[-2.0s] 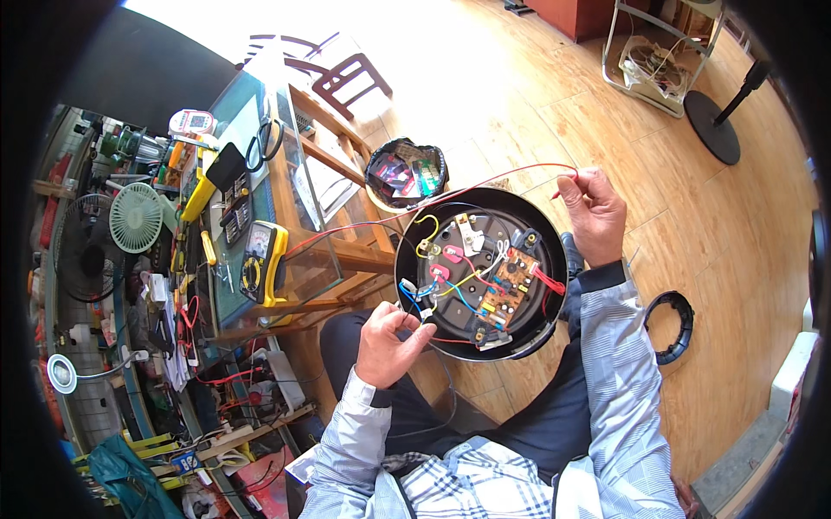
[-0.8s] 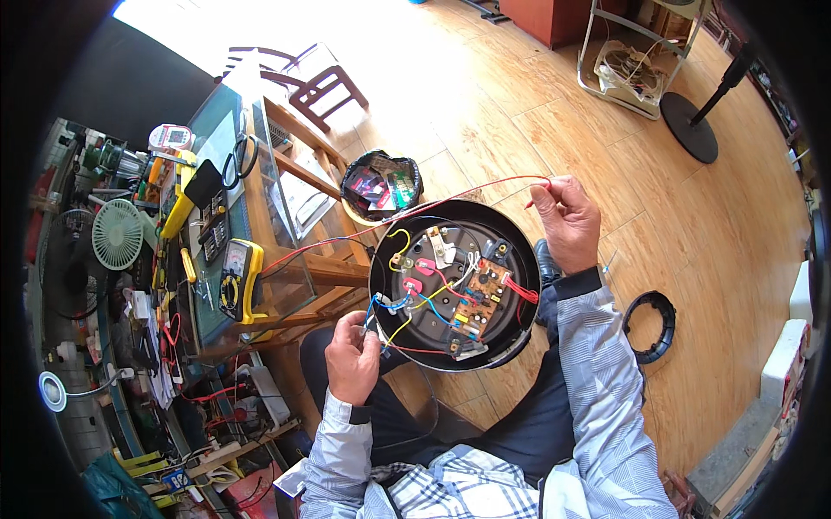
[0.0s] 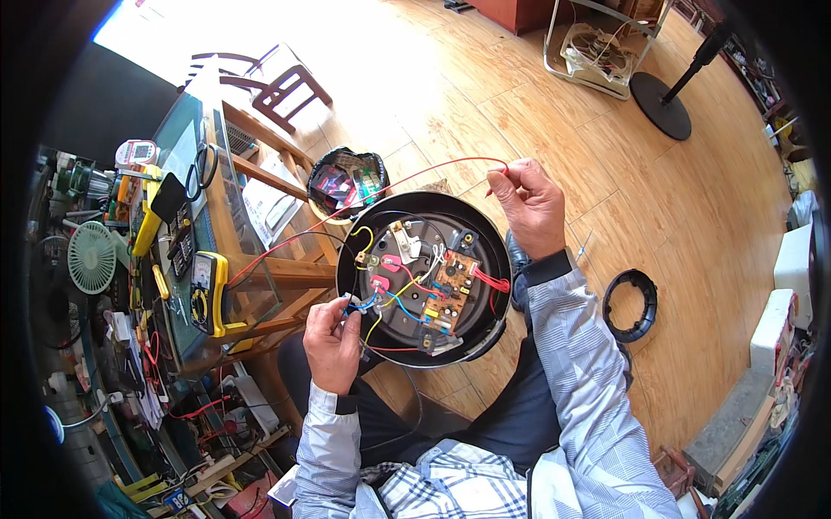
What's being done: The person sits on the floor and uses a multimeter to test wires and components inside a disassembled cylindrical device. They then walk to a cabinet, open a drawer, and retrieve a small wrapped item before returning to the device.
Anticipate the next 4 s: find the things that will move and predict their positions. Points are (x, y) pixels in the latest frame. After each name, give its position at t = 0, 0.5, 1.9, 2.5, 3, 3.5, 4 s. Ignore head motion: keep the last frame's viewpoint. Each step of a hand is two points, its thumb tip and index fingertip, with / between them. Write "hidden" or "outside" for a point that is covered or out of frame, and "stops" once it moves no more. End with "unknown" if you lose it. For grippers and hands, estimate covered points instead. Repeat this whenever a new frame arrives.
black multimeter test probe: (348, 313) (348, 312) (385, 321) stops
left hand: (355, 316)/(349, 306) (358, 316)/(353, 305) (411, 317)/(413, 323) stops

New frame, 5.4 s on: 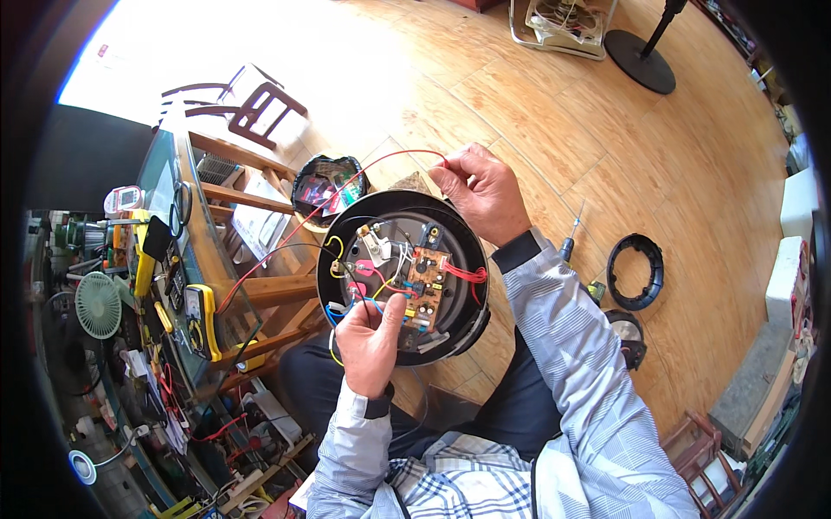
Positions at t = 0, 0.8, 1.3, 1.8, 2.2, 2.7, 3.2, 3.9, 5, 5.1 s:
red multimeter test probe: (447, 165) (449, 167) (446, 167) (447, 169) (447, 169) (451, 176) (457, 176) (467, 167) stops
black multimeter test probe: (367, 313) (403, 345) (400, 347) (404, 352) (401, 353) (391, 349) (341, 353) (345, 359) (347, 320) (347, 321)
left hand: (398, 298)/(394, 318) (424, 338)/(421, 323) (423, 339)/(419, 323) (422, 339)/(413, 321) (422, 338)/(414, 322) (421, 341)/(410, 328) (354, 348)/(352, 337) (353, 362)/(347, 351) (361, 309)/(355, 305) (361, 308)/(355, 306)
right hand: (434, 176)/(439, 169) (435, 176)/(441, 171) (433, 177)/(439, 172) (432, 177)/(438, 172) (431, 177)/(437, 173) (439, 176)/(444, 175) (449, 174)/(454, 174) (462, 162)/(465, 162) (452, 170)/(456, 170) (452, 171)/(456, 171)

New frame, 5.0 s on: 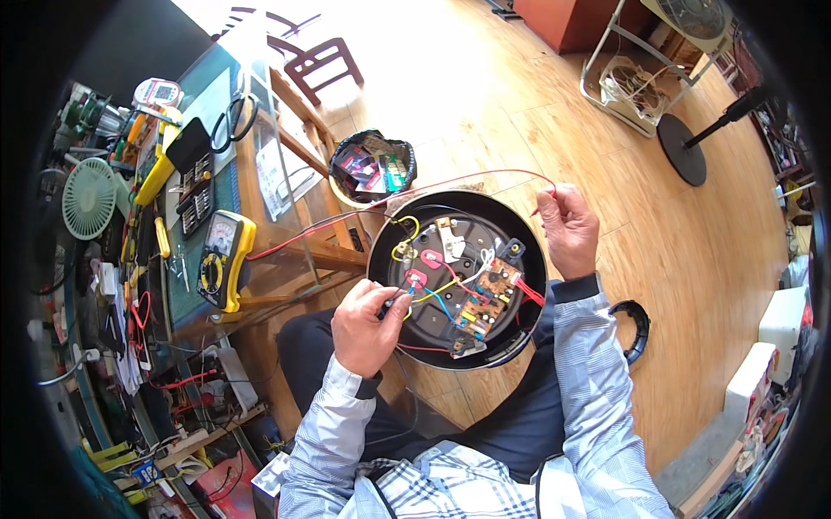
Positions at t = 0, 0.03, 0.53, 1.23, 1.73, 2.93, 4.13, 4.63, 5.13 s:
black multimeter test probe: (387, 306) (386, 307) (423, 330) (417, 325) (430, 334) (445, 331) (422, 332) stops
left hand: (407, 298)/(398, 293) (407, 298)/(399, 294) (449, 323)/(439, 305) (440, 315)/(429, 318) (452, 329)/(444, 316) (455, 326)/(448, 320) (442, 322)/(440, 320) stops

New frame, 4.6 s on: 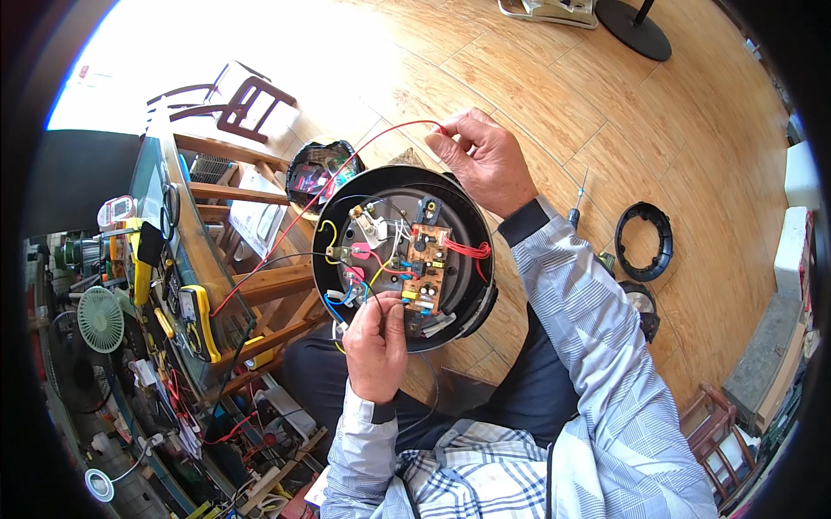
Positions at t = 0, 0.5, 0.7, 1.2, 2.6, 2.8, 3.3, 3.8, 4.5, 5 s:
red multimeter test probe: (441, 132) (448, 132) (450, 133) (453, 136) (441, 163) (441, 165) (444, 156) (433, 146) (356, 361) (263, 368)
black multimeter test probe: (383, 324) (386, 325) (392, 314) (390, 329) (392, 333) (393, 334) (363, 342) (329, 359) (344, 362) (260, 377)
left hand: (398, 307)/(396, 305) (403, 308)/(400, 304) (403, 318)/(395, 307) (408, 324)/(388, 305) (409, 319)/(402, 311) (410, 318)/(404, 312) (379, 330)/(373, 316) (336, 350)/(333, 342) (336, 354)/(352, 335) (266, 371)/(276, 364)
right hand: (430, 144)/(434, 137) (431, 144)/(438, 139) (433, 143)/(441, 138) (437, 144)/(442, 142) (435, 171)/(439, 173) (435, 173)/(440, 174) (439, 165)/(442, 162) (427, 154)/(427, 154) (368, 391)/(359, 377) (399, 395)/(392, 365)

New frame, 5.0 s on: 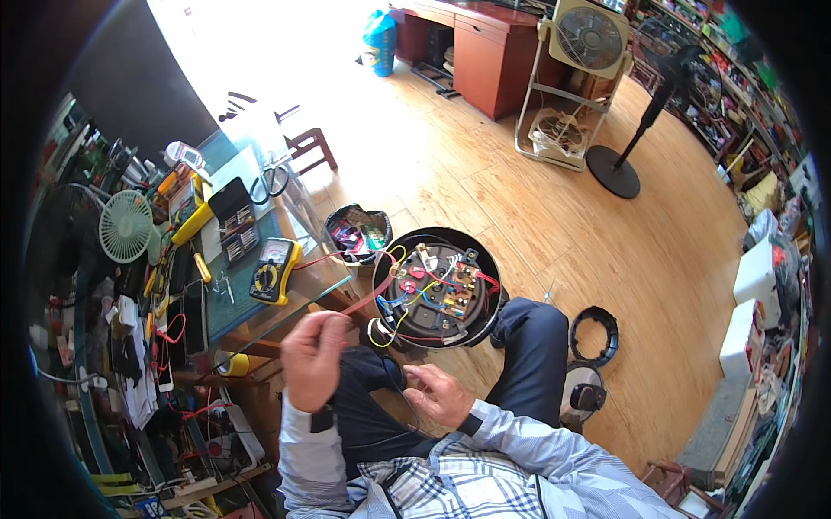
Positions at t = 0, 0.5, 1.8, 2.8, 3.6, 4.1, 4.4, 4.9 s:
red multimeter test probe: (331, 320) (265, 316) (294, 343) (286, 315) hidden hidden hidden hidden
black multimeter test probe: (323, 328) (264, 304) (290, 343) (278, 314) hidden hidden hidden hidden
left hand: (336, 322)/(342, 322) (280, 295)/(258, 294) (300, 338)/(296, 331) (298, 310)/(296, 311) (325, 400)/(319, 393) (333, 457)/(328, 447) (327, 442)/(320, 439) (269, 354)/(270, 361)
right hand: (409, 394)/(408, 369) (433, 404)/(433, 394) (434, 403)/(434, 394) (430, 404)/(433, 400) (433, 410)/(432, 401) (402, 445)/(400, 439) (388, 417)/(382, 405) (424, 423)/(422, 412)

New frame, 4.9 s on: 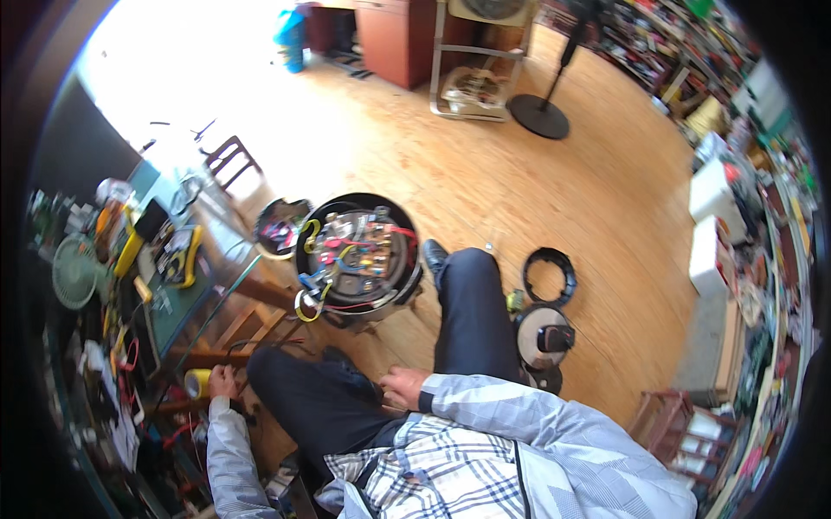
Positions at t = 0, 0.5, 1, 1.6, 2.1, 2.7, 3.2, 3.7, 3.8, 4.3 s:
left hand: (229, 365)/(232, 373) (261, 387)/(259, 387) (286, 444)/(286, 444) (342, 389)/(343, 398) (371, 362)/(367, 377) (442, 262)/(431, 281) (509, 184)/(497, 194) (575, 160)/(570, 167) (590, 151)/(586, 159) (613, 140)/(610, 146)
right hand: (386, 398)/(382, 387) (403, 423)/(402, 416) (391, 425)/(392, 425) (501, 395)/(501, 397) (549, 459)/(551, 461) (604, 277)/(602, 282) (655, 239)/(651, 247) (684, 239)/(685, 243) (694, 216)/(695, 219) (683, 152)/(683, 155)

